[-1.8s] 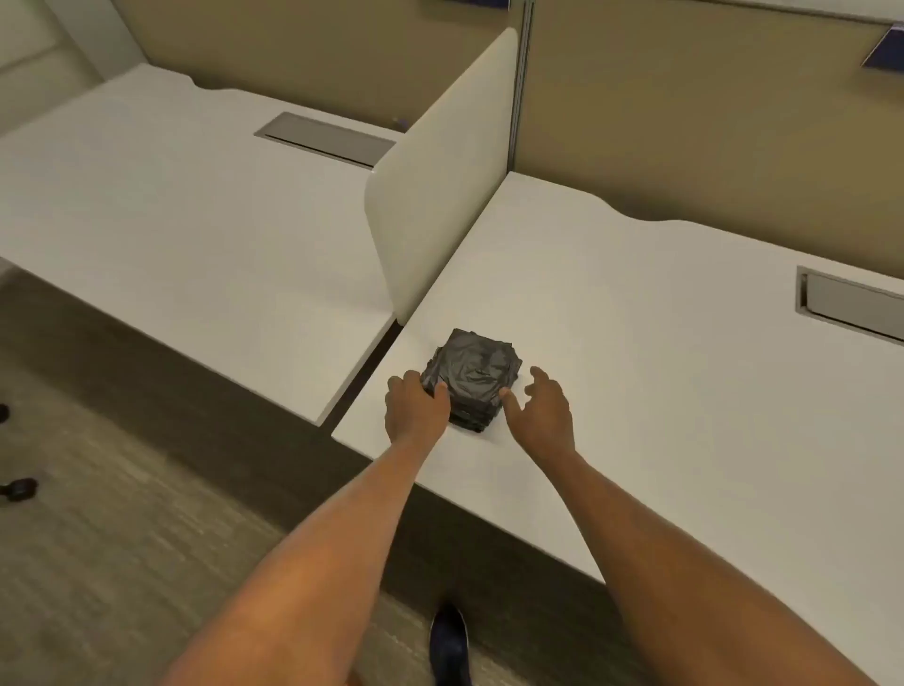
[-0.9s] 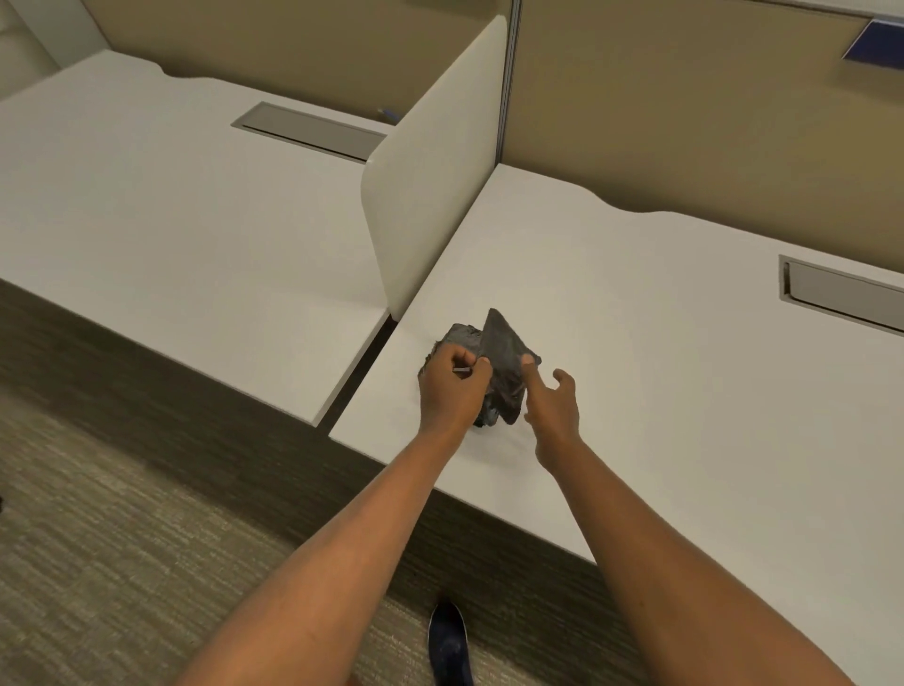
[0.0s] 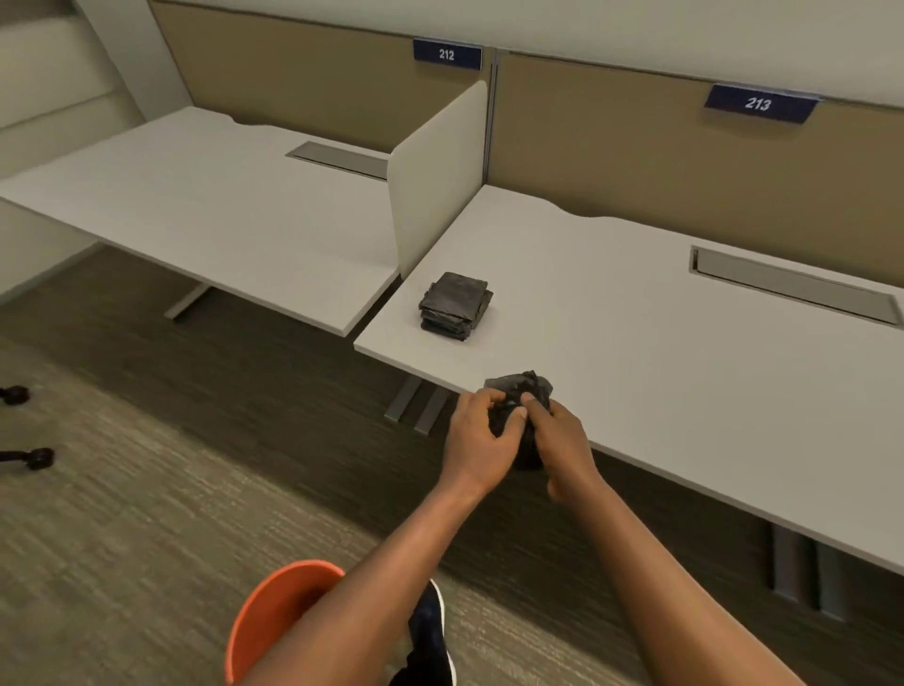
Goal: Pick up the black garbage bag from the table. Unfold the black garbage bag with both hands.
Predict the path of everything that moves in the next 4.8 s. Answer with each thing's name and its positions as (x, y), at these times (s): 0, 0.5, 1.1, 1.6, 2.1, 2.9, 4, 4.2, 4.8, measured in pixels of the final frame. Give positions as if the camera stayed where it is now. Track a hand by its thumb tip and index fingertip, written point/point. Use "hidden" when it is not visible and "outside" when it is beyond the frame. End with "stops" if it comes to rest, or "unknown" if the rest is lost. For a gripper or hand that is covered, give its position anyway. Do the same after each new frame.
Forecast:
black garbage bag: (520, 407) (449, 479) (341, 541) (323, 572) (342, 596) (309, 656) (236, 591) (226, 652) (327, 623)
left hand: (521, 407)/(509, 396) (447, 483)/(452, 483) (297, 524)/(302, 505) (326, 543)/(325, 517) (268, 515)/(282, 521) (307, 606)/(338, 576) (240, 507)/(245, 478) (198, 508)/(208, 490) (209, 570)/(265, 542)
right hand: (526, 393)/(512, 400) (439, 468)/(438, 480) (395, 530)/(377, 525) (330, 583)/(356, 494) (372, 555)/(374, 546) (352, 546)/(346, 537) (182, 644)/(233, 568) (229, 567)/(221, 549) (384, 463)/(379, 483)

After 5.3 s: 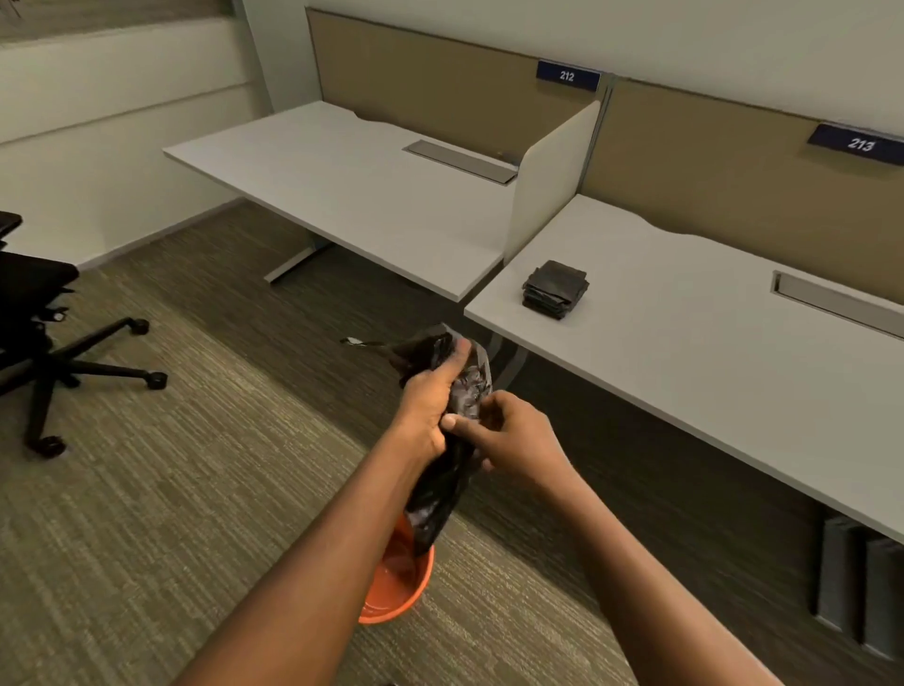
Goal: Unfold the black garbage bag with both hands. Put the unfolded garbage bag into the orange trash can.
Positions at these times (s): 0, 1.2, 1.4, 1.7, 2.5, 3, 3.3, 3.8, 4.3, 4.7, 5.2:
black garbage bag: (445, 431) (472, 455) (491, 451) (503, 441) (467, 412) (432, 424) (478, 417) (517, 296) (480, 407) (467, 354) (441, 508)
left hand: (472, 348)/(474, 370) (378, 422)/(347, 411) (495, 445)/(468, 378) (482, 404)/(487, 404) (400, 311)/(405, 325) (481, 317)/(471, 324) (448, 378)/(442, 368) (394, 184)/(407, 176) (370, 338)/(391, 332) (361, 436)/(376, 413) (309, 479)/(319, 458)
right hand: (444, 420)/(468, 418) (573, 403)/(561, 397) (549, 390)/(533, 387) (590, 342)/(574, 356) (516, 361)/(541, 334) (502, 362)/(497, 356) (536, 339)/(523, 352) (664, 241)/(660, 218) (589, 324)/(567, 309) (526, 441)/(519, 440) (529, 449)/(517, 436)

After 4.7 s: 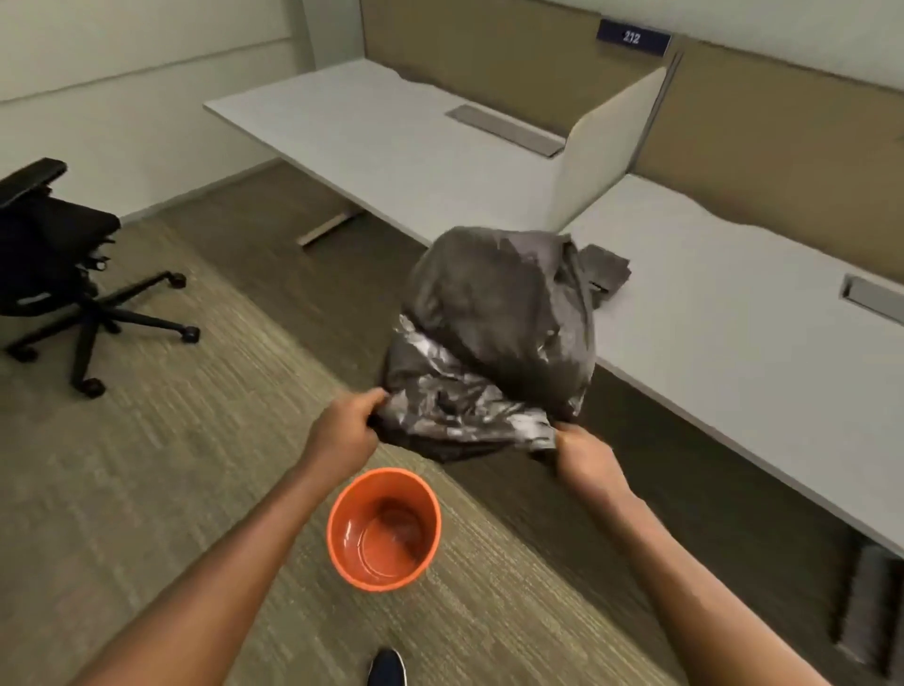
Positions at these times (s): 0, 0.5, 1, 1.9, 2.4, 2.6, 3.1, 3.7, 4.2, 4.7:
black garbage bag: (487, 344) (446, 500) (383, 516) (388, 554) (386, 531) (385, 522) (382, 505) (382, 516) (381, 519) (385, 528)
left hand: (370, 420)/(387, 396) (315, 456)/(326, 436) (293, 476)/(304, 473) (315, 533)/(329, 540) (313, 528)/(318, 528) (321, 515)/(325, 523) (327, 485)/(330, 495) (327, 530)/(328, 542) (350, 539)/(346, 554) (344, 566)/(348, 566)
right hand: (542, 442)/(535, 439) (544, 448)/(533, 433) (465, 453)/(458, 456) (445, 512)/(439, 525) (440, 490)/(435, 493) (434, 484)/(433, 489) (419, 458)/(421, 473) (431, 499)/(436, 514) (438, 530)/(441, 531) (432, 569)/(431, 566)

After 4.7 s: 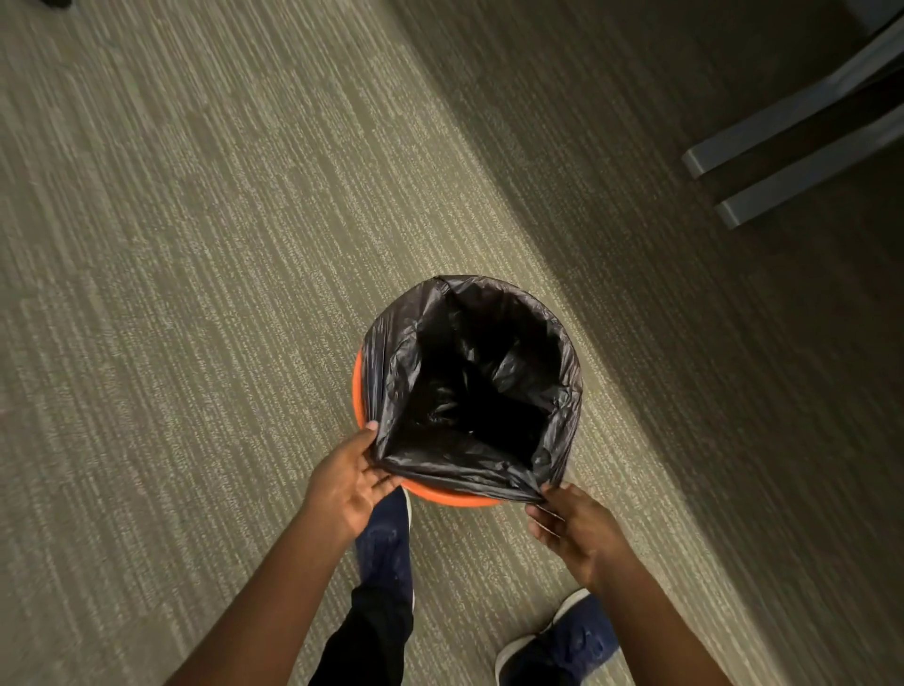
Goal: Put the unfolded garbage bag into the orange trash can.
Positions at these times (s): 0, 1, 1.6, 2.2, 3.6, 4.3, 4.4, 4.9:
left hand: (380, 432)/(388, 432) (379, 427)/(396, 428) (375, 466)/(381, 457) (361, 448)/(389, 439) (344, 392)/(354, 400) (351, 306)/(359, 317) (382, 306)/(386, 323) (390, 327)/(396, 336)
right hand: (538, 493)/(538, 489) (492, 454)/(473, 475) (523, 509)/(515, 500) (528, 495)/(516, 484) (555, 385)/(570, 371) (572, 348)/(565, 341) (566, 339)/(551, 344) (555, 336)/(545, 353)

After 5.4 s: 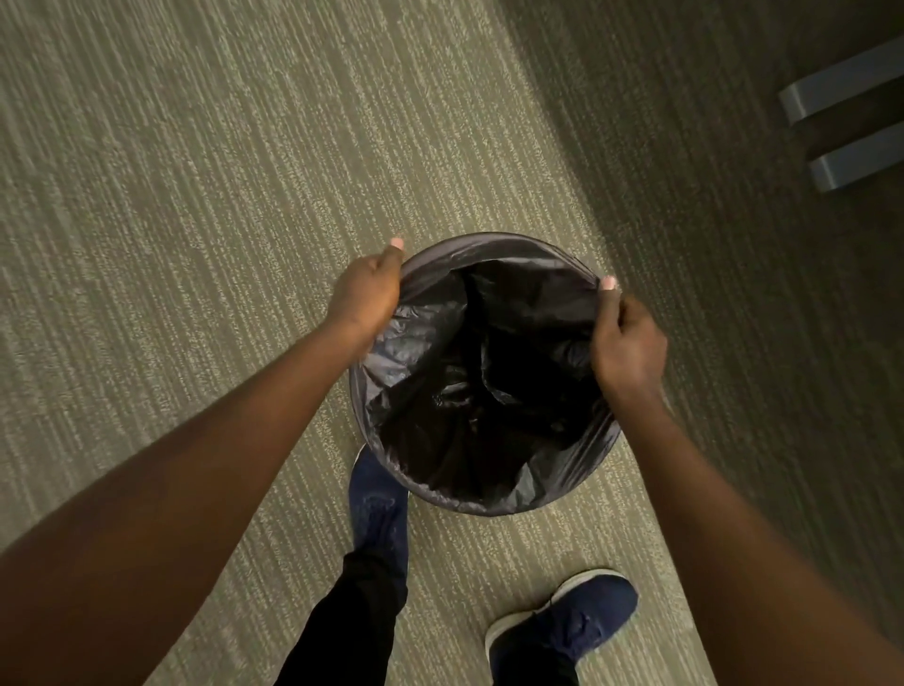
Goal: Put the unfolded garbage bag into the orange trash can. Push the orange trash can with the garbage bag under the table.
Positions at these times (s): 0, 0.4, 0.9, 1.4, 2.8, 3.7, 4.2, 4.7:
black garbage bag: (487, 373) (484, 366) (483, 365) (482, 365) outside outside outside outside
orange trash can: (487, 375) (487, 375) (487, 375) (482, 369) outside outside outside outside
left hand: (399, 238)/(401, 292) (359, 232)/(369, 280) (318, 308)/(356, 336) (342, 413)/(386, 415) outside/(901, 568) outside outside (845, 343)/(831, 333)
right hand: (607, 279)/(597, 328) (662, 284)/(631, 322) (653, 360)/(607, 381) (622, 393)/(572, 406) outside outside outside outside

